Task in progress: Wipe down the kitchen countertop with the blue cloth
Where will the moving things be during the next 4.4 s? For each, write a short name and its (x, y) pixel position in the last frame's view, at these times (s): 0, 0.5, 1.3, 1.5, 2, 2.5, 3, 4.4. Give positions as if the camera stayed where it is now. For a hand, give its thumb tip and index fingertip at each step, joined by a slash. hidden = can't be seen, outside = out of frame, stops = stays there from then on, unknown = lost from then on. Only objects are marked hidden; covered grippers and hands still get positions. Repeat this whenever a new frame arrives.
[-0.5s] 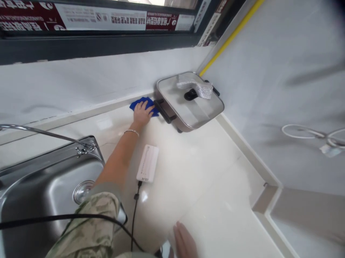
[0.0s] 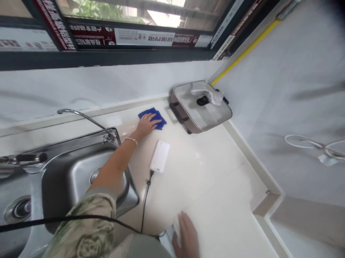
blue cloth: (152, 119) (134, 151) (146, 118) (152, 115) (180, 133) (206, 198) (205, 196) (217, 199)
left hand: (156, 125)/(160, 121) (138, 159)/(144, 154) (151, 125)/(154, 121) (157, 121)/(161, 117) (185, 141)/(188, 138) (207, 210)/(217, 204) (140, 171)/(141, 163) (117, 234)/(110, 218)
right hand: (178, 232)/(180, 218) (178, 235)/(181, 220) (178, 232)/(180, 217) (179, 233)/(180, 216) (180, 234)/(181, 216) (180, 236)/(181, 220) (195, 196)/(204, 185) (206, 201)/(211, 188)

